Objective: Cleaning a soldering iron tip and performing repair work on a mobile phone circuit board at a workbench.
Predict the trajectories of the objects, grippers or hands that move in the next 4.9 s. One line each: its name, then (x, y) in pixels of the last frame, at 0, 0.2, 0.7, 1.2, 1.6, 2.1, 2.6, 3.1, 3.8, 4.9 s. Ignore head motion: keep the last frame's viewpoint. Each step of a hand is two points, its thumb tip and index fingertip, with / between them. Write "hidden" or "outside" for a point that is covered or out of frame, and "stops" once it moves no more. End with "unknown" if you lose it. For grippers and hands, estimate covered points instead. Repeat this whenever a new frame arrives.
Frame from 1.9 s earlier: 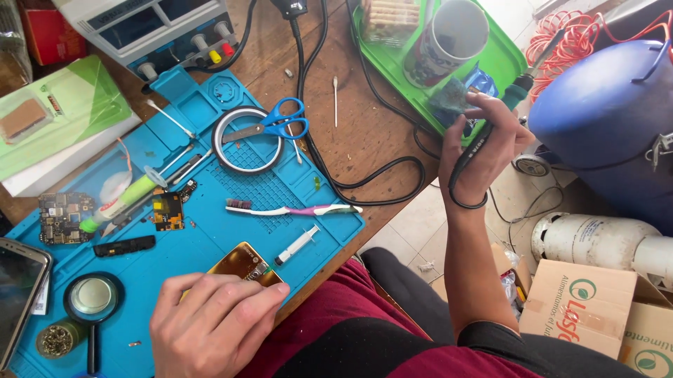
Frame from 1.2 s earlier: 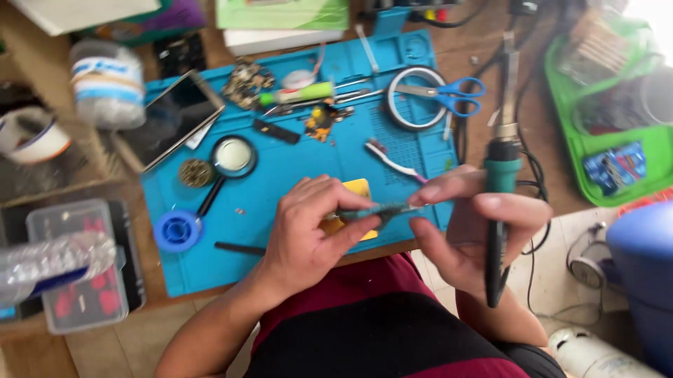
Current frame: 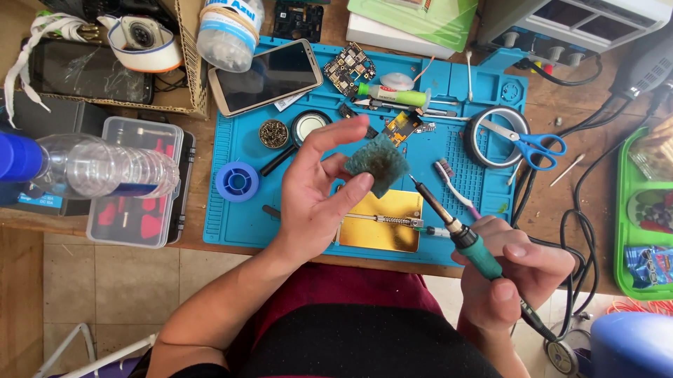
soldering iron with green grip: (475, 253) (468, 254) (463, 250) (460, 251) (456, 254) (443, 257) (446, 263) (435, 254) (445, 255) (431, 242)
blue-green cleaning sponge: (377, 164) (378, 167) (391, 171) (390, 176) (384, 182) (387, 176) (353, 157) (380, 177) (382, 178) (375, 184)
left hand: (367, 176)/(362, 134) (373, 177)/(358, 116) (370, 183)/(315, 98) (377, 194)/(328, 102) (386, 190)/(335, 157) (375, 201)/(385, 187) (347, 173)/(360, 141) (370, 192)/(374, 187) (360, 194)/(367, 161) (353, 193)/(376, 176)
right hand: (504, 284)/(516, 257) (496, 282)/(505, 257) (486, 273)/(498, 249) (484, 274)/(495, 253) (478, 279)/(494, 260) (463, 286)/(463, 268) (465, 292)/(467, 275) (451, 283)/(453, 270) (463, 283)/(467, 269) (449, 270)/(448, 256)

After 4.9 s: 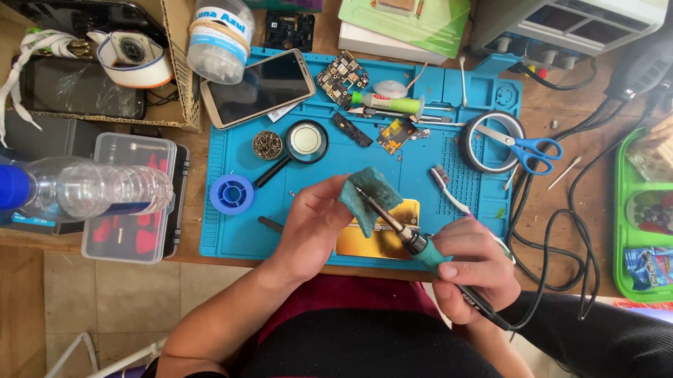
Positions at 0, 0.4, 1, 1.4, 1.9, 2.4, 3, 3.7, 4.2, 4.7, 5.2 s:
soldering iron with green grip: (428, 254) (423, 258) (427, 251) (434, 254) (433, 258) (440, 260) (442, 262) (434, 260) (439, 255) (419, 253) (434, 247)
blue-green cleaning sponge: (370, 196) (336, 174) (364, 200) (348, 183) (335, 183) (340, 183) (366, 194) (358, 200) (375, 200) (385, 204) (385, 201)
left hand: (348, 207)/(372, 188) (320, 171)/(333, 159) (353, 192)/(373, 189) (334, 186)/(349, 165) (317, 179)/(331, 161) (325, 182)/(344, 165) (355, 195)/(375, 179) (348, 191)/(361, 191) (359, 200)/(381, 176) (367, 199)/(380, 188) (365, 207)/(393, 179)
right hand: (446, 282)/(445, 269) (438, 283)/(439, 281) (451, 277)/(448, 265) (459, 284)/(456, 271) (457, 288)/(452, 273) (463, 288)/(460, 275) (467, 291)/(465, 278) (458, 290)/(455, 277) (461, 286)/(460, 272) (420, 284)/(416, 279) (446, 278)/(449, 271)

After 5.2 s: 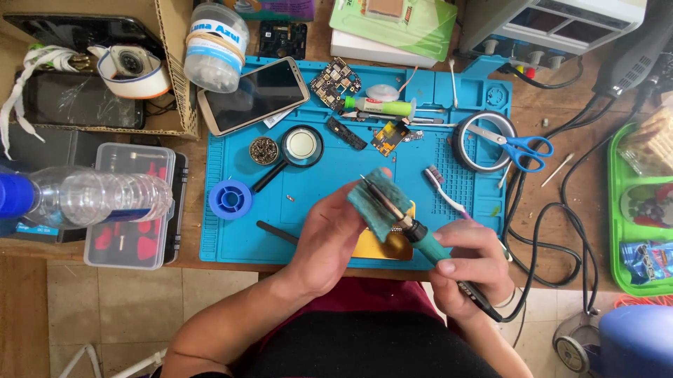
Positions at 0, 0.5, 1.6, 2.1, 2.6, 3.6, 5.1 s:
soldering iron with green grip: (428, 245) (424, 255) (417, 237) (409, 244) (421, 246) (443, 263) (458, 217)
blue-green cleaning sponge: (379, 201) (336, 177) (375, 187) (361, 184) (343, 170) (330, 186) (350, 187)
left hand: (359, 207)/(386, 179) (314, 178)/(333, 155) (363, 204)/(377, 182) (352, 191)/(363, 179) (329, 186)/(347, 167) (327, 200)/(332, 174) (346, 184)/(359, 179)
right hand: (440, 275)/(443, 268) (431, 284)/(430, 285) (432, 264)/(436, 257) (414, 273)/(413, 273) (434, 271)/(438, 272) (463, 293)/(462, 284) (473, 256)/(472, 235)

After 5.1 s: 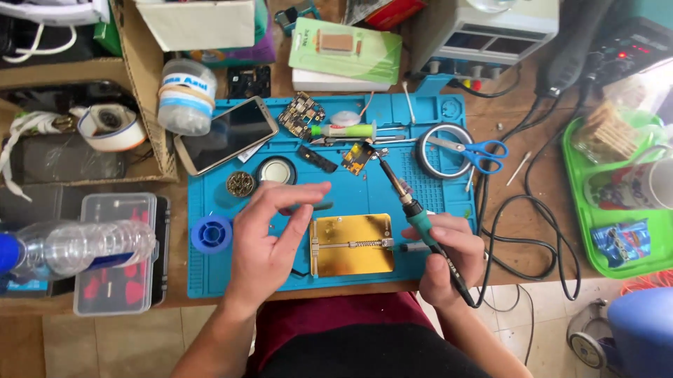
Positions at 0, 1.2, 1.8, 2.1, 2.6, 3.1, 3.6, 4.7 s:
soldering iron with green grip: (420, 223) (432, 213) (434, 217) (407, 227) (415, 225) stops
blue-green cleaning sponge: (313, 207) (326, 214) (330, 208) (380, 241) (377, 238) (369, 242) (284, 203) hidden
left hand: (309, 205)/(321, 198) (336, 221)/(340, 196) (319, 212)/(337, 203) (366, 244)/(381, 229) (356, 249)/(370, 232) (360, 253)/(372, 227) (266, 200)/(288, 181) (192, 195)/(232, 166)
right hand: (437, 257)/(435, 237) (420, 244)/(437, 233) (423, 246)/(412, 237) (378, 256)/(391, 251) (389, 256)/(396, 249) (386, 256)/(403, 250) (398, 259)/(410, 256) (409, 258)/(409, 254)

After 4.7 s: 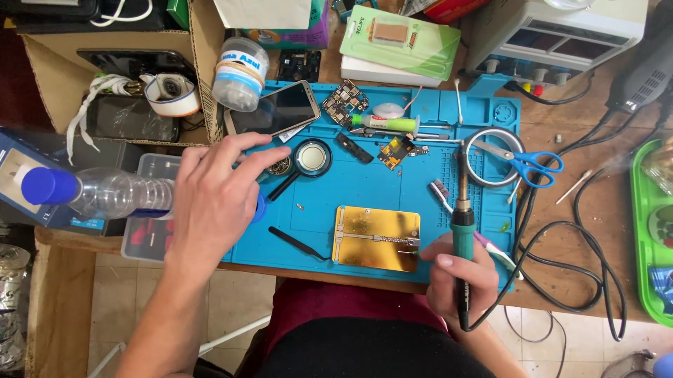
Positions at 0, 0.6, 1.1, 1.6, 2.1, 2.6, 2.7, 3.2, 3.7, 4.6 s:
soldering iron with green grip: (463, 235) (460, 258) (489, 272) (497, 245) (490, 245) (497, 248) (509, 247) (517, 248) (509, 247) (516, 249)
green flux syringe: (387, 123) (387, 123) (387, 123) (387, 123) (387, 123) (387, 123) (387, 123) (387, 123) (387, 123) (397, 109)
left hand: (241, 170)/(281, 148) (295, 197)/(330, 201) (306, 244)/(318, 236) (306, 220)/(314, 202) (346, 212)/(321, 146) (352, 217)/(330, 147) (355, 215)/(339, 147) (377, 174)/(362, 112) (368, 122)/(369, 92) (392, 132)/(397, 118)
right hand: (445, 266)/(445, 262) (464, 281)/(475, 268) (506, 297)/(508, 276) (481, 267)/(511, 255) (465, 263)/(501, 255) (495, 278)/(505, 262) (506, 279)/(514, 262) (503, 269)/(520, 265) (496, 267)/(511, 259) (507, 270)/(520, 264)

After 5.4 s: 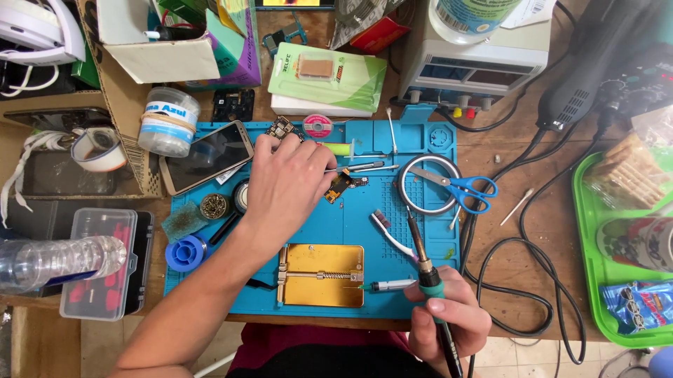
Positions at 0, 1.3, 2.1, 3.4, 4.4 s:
soldering iron with green grip: (432, 290) (433, 284) (420, 268) (418, 267) (446, 299)
green flux syringe: (334, 150) (311, 159) (318, 160) stops
small black and orange circuit board: (339, 186) (333, 155) stops
metal craft knife: (355, 168) (336, 142) stops
left hand: (337, 171)/(327, 165) (298, 151)/(295, 149) (179, 238)/(188, 223) (311, 264)/(323, 239) (383, 288)/(379, 280)
right hand: (424, 312)/(437, 306) (425, 304)/(439, 302) (393, 285)/(422, 281) (399, 293)/(411, 277) (422, 315)/(423, 309)

